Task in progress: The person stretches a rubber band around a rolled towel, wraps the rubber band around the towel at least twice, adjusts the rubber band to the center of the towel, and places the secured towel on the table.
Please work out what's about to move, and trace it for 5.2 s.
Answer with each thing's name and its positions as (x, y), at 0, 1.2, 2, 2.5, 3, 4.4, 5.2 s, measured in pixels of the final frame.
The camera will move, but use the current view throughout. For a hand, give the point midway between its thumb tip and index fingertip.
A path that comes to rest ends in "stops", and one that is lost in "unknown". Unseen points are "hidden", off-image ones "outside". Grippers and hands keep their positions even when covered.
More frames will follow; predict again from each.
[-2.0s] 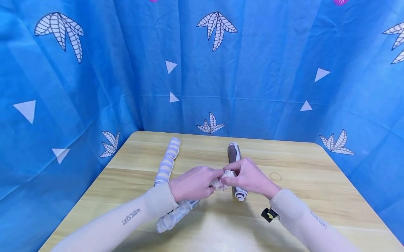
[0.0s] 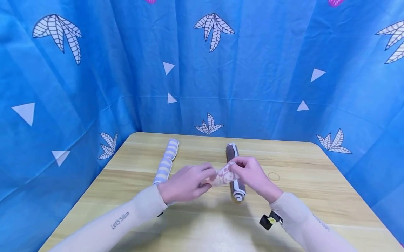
left hand: (212, 183) (220, 175) (214, 179) (213, 175) (216, 174) (214, 177) (211, 183)
right hand: (226, 168) (222, 163) (224, 163) (221, 163) (225, 167) (217, 169) (222, 164)

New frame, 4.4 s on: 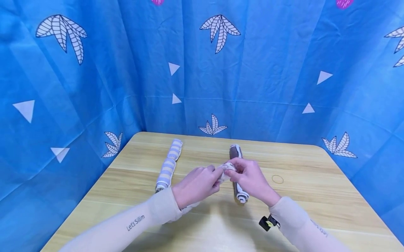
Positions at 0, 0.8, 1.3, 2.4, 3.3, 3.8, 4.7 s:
rolled white printed towel: (205, 190) (206, 193) (208, 190) (211, 183) stops
thin tan rubber band: hidden (219, 177) (219, 175) (225, 168) (222, 171) stops
left hand: (219, 179) (216, 185) (217, 182) (222, 170) (221, 178) (217, 178) (216, 172)
right hand: (222, 171) (227, 166) (230, 166) (235, 159) (229, 160) stops

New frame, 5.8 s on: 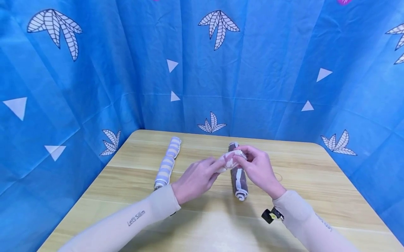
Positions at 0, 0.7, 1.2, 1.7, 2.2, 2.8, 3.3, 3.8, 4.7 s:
left hand: (222, 168) (218, 179) (217, 177) (215, 175) (225, 178) (223, 178) (218, 186) (218, 182) (220, 178)

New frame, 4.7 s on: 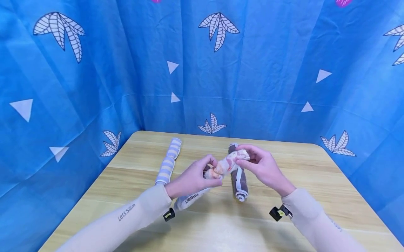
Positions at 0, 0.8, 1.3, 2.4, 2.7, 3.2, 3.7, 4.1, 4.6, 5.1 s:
right hand: (234, 156) (234, 151) (231, 153) (237, 151) (236, 155) (237, 151) (235, 153) (238, 152) (238, 147) (234, 154)

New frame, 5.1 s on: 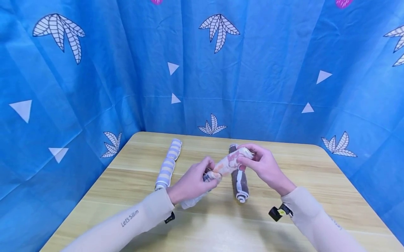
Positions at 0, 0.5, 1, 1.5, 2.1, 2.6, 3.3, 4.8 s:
rolled white printed towel: (215, 175) (215, 175) (217, 178) (217, 177) (218, 176) (218, 177) (220, 179) (218, 184)
thin tan rubber band: (216, 174) (217, 174) (219, 176) (217, 177) (218, 177) (218, 177) (221, 178) (218, 184)

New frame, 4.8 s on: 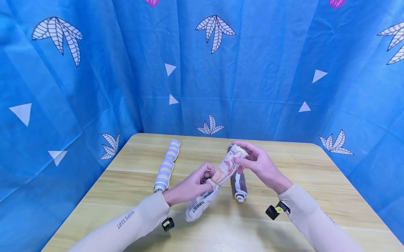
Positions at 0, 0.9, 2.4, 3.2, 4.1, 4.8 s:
rolled white printed towel: (215, 182) (217, 179) (216, 182) (217, 182) (199, 165) (193, 167)
thin tan rubber band: (215, 183) (218, 179) (215, 183) (216, 181) (199, 162) hidden
left hand: (211, 182) (219, 181) (214, 180) (218, 179) (198, 157) (191, 156)
right hand: (232, 152) (234, 150) (233, 149) (230, 148) (239, 157) (240, 163)

